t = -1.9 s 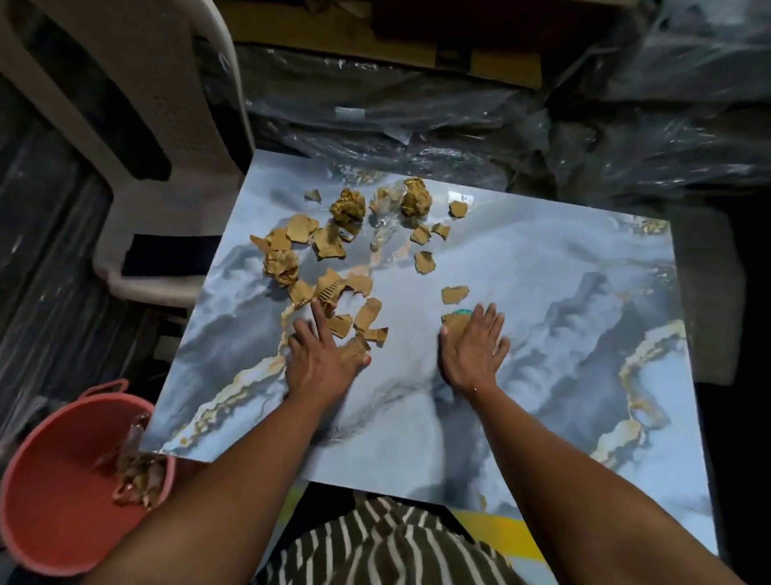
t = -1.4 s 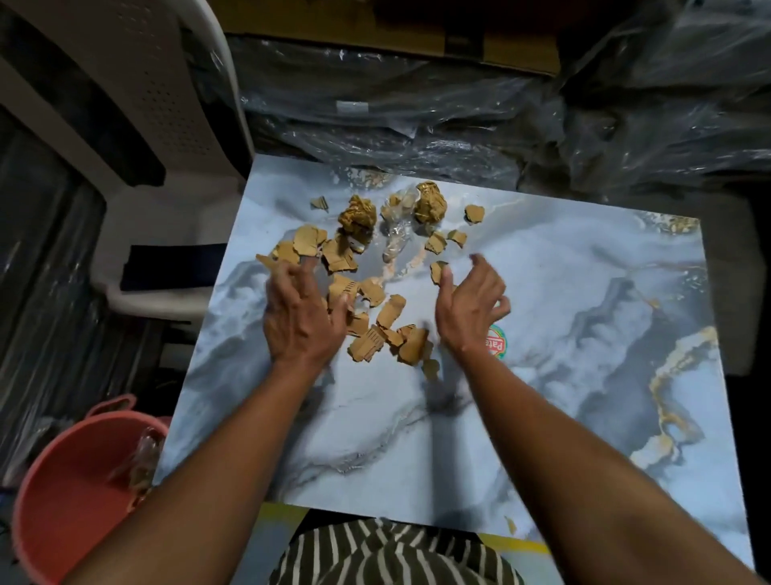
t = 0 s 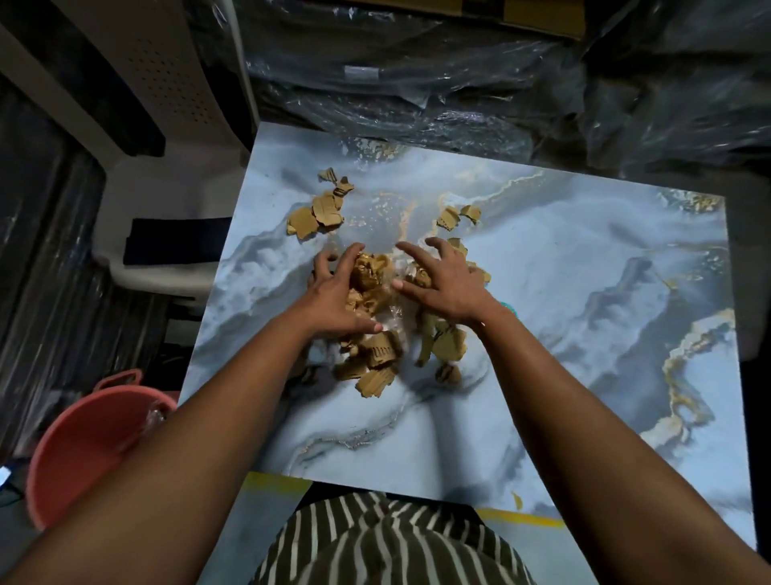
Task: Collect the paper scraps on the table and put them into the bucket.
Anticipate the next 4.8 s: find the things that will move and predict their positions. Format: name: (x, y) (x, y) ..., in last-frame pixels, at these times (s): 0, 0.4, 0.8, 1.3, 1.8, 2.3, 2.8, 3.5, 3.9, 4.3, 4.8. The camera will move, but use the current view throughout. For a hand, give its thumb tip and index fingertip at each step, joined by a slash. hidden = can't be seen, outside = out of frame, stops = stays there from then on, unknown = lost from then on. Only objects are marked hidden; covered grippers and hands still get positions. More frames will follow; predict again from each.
crumpled brown paper and clear plastic bunch: (388, 281) (392, 288) (387, 299) (396, 288) (357, 278) (217, 333) (104, 435) (147, 446) (153, 454) stops
left hand: (380, 330)/(361, 244) (349, 355)/(363, 243) (380, 342)/(396, 260) (397, 327)/(401, 259) (366, 323)/(353, 255) (174, 406)/(122, 342) (7, 530)/outside (52, 546)/outside (53, 531)/outside (63, 544)/outside (21, 492)/outside
right hand: (392, 281)/(399, 243) (424, 354)/(427, 240) (396, 339)/(393, 266) (403, 331)/(398, 266) (368, 328)/(351, 269) (160, 412)/(133, 357) (13, 521)/outside (72, 490)/(50, 436) (68, 490)/(56, 422) (78, 509)/(30, 465) (42, 484)/(22, 436)

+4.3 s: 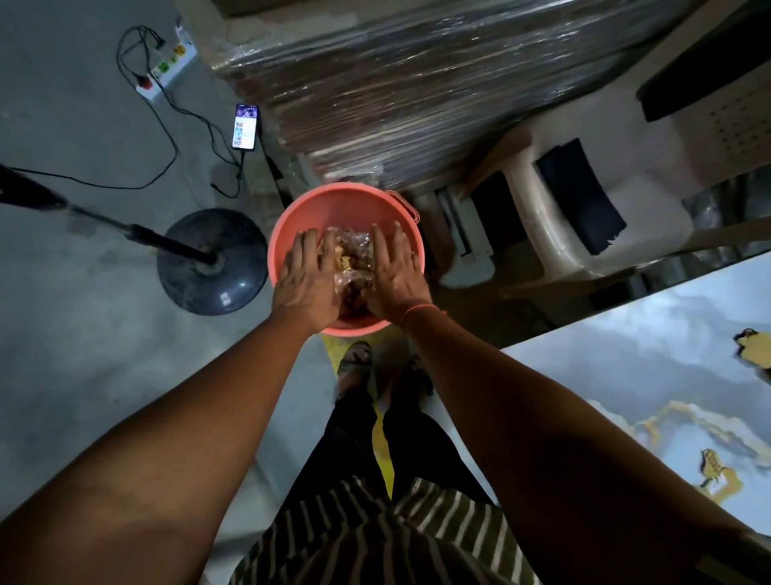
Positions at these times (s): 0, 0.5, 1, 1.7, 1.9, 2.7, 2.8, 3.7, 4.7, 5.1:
pile of torn cardboard scraps: (718, 474) (718, 474) (718, 474) (735, 545) (732, 548) (718, 534) (718, 534) (731, 544) (714, 540) (692, 523)
left hand: (337, 297)/(325, 230) (426, 275)/(413, 205) (667, 402)/(658, 318) (731, 553)/(685, 465) outside/(755, 476) outside outside outside (688, 507)/outside (668, 510)/outside
right hand: (368, 291)/(382, 228) (429, 281)/(459, 236) (621, 418)/(702, 400) (699, 523)/(738, 490) outside outside outside outside outside (645, 555)/outside

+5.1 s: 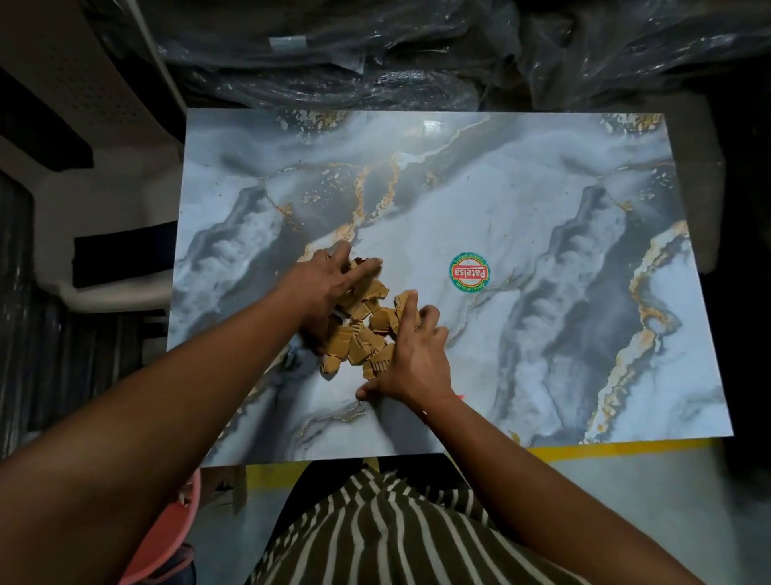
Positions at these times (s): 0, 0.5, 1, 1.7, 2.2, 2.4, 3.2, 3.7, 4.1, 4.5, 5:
pile of torn cardboard scraps: (365, 326) (360, 330) (360, 332) (347, 328) (302, 308) (266, 311) (50, 503) (87, 496) (117, 478) (144, 472) (144, 472)
left hand: (325, 360)/(383, 255) (327, 383)/(364, 266) (344, 372)/(366, 282) (343, 357)/(342, 333) (294, 358)/(294, 321) (271, 363)/(254, 322) outside (51, 554)/(19, 531) (89, 531)/(27, 522) (105, 535)/(31, 515) (38, 492)/outside
right hand: (353, 394)/(416, 293) (340, 389)/(401, 284) (337, 375)/(373, 284) (342, 358)/(344, 338) (299, 345)/(296, 328) (266, 359)/(261, 337) outside (28, 553)/(11, 530) (91, 512)/(56, 453) (97, 517)/(54, 484) (50, 480)/(13, 442)

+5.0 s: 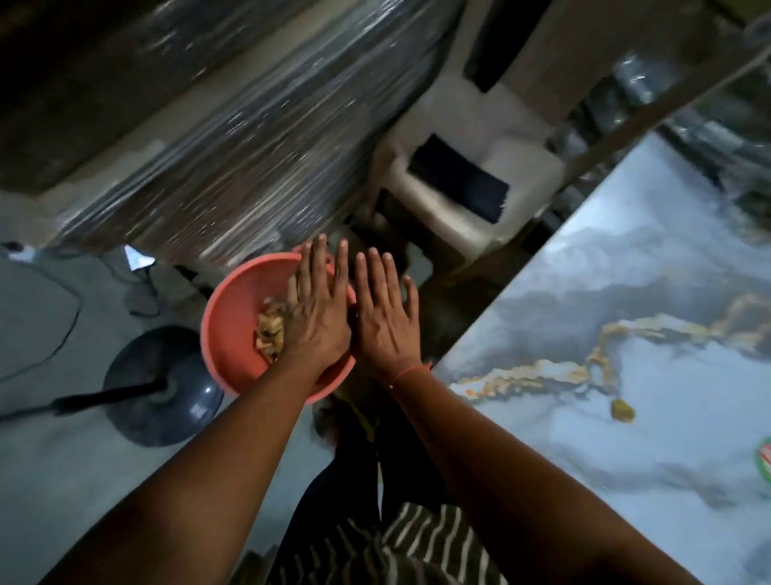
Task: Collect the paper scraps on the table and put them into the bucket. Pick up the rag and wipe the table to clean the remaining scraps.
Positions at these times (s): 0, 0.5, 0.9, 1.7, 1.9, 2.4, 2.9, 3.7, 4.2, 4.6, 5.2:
folded black rag: (458, 179) (458, 179) (458, 179) (458, 179) (458, 179) (458, 179) (458, 179) (458, 179) (464, 178) (464, 181) (555, 163)
left hand: (344, 306)/(336, 244) (517, 340)/(542, 267) (593, 410)/(616, 357) (574, 398)/(592, 363) (485, 369)/(495, 316) (262, 359)/(226, 294) (313, 304)/(302, 239) (461, 190)/(479, 113) (440, 197)/(458, 159) (434, 180)/(448, 169) (526, 122)/(517, 134)
right hand: (356, 305)/(369, 259) (513, 346)/(566, 300) (634, 412)/(670, 391) (584, 406)/(577, 372) (485, 376)/(489, 338) (312, 356)/(314, 294) (391, 293)/(406, 249) (512, 204)/(539, 162) (484, 202)/(485, 192) (479, 196)/(471, 202) (604, 201)/(593, 189)

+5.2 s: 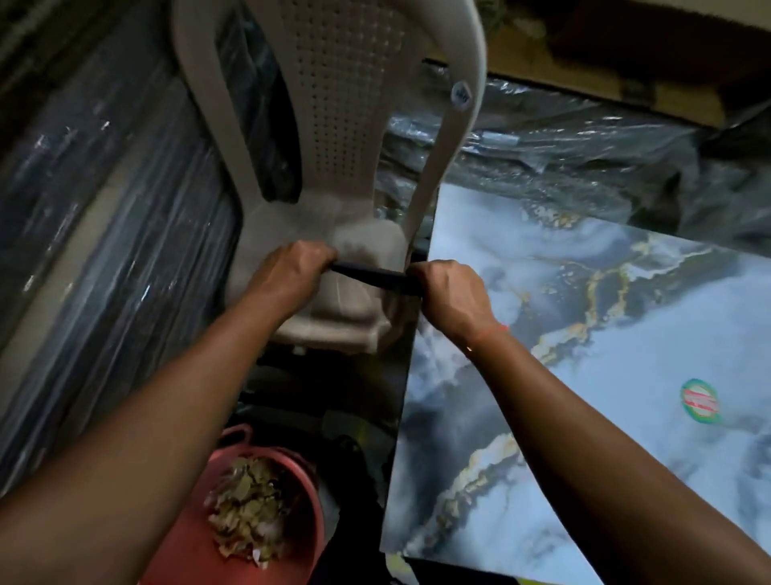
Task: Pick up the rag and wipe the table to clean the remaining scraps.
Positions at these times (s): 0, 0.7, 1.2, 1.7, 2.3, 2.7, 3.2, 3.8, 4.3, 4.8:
folded black rag: (373, 276) (506, 424) (505, 439) (468, 521) (471, 500) (488, 333) (489, 201) (487, 446) (489, 492) (515, 245)
left hand: (323, 267)/(326, 269) (473, 453)/(488, 412) (473, 468)/(477, 423) (427, 575)/(435, 508) (444, 552)/(452, 484) (465, 360)/(464, 312) (462, 219)/(479, 187) (459, 491)/(480, 431) (449, 543)/(477, 478) (490, 268)/(505, 235)
right hand: (430, 296)/(416, 288) (560, 487)/(556, 427) (548, 488)/(517, 436) outside/(487, 528) (505, 565)/(493, 503) (517, 385)/(502, 333) (511, 231)/(502, 200) (515, 498)/(507, 441) (522, 551)/(512, 492) (533, 278)/(525, 247)

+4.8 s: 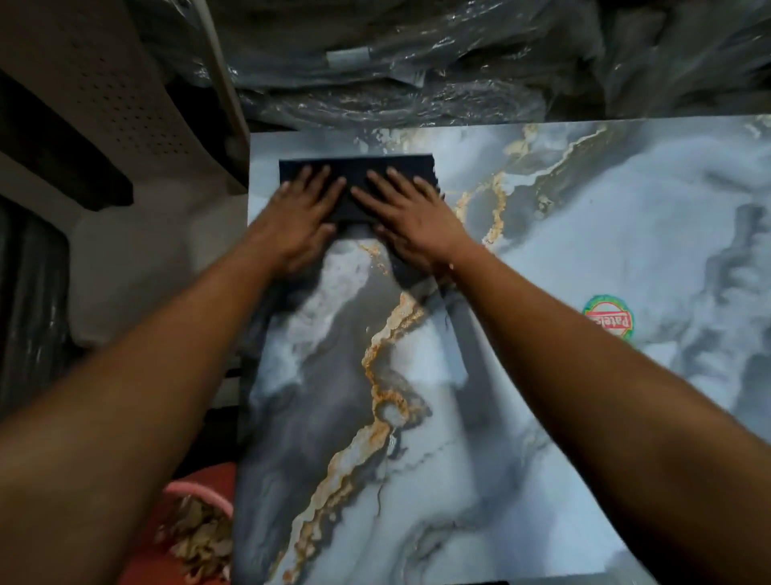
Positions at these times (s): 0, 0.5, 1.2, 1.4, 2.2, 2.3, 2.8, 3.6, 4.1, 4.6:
folded black rag: (358, 188) (360, 166) (357, 544) (324, 463) (319, 165) (325, 210) (369, 575) (453, 140) (486, 249) (557, 553)
left hand: (330, 225)/(336, 178) (332, 201)/(340, 158) outside/(335, 535) (287, 528)/(302, 452) (290, 199)/(293, 158) (291, 253)/(302, 206) outside/(351, 568) (431, 169)/(430, 135) (461, 291)/(461, 250) outside/(527, 546)
right hand: (377, 224)/(361, 188) (379, 201)/(365, 167) outside/(362, 547) (347, 514)/(326, 460) (338, 202)/(322, 166) (345, 249)/(328, 213) outside/(379, 578) (472, 168)/(456, 133) (509, 291)/(489, 251) outside/(578, 558)

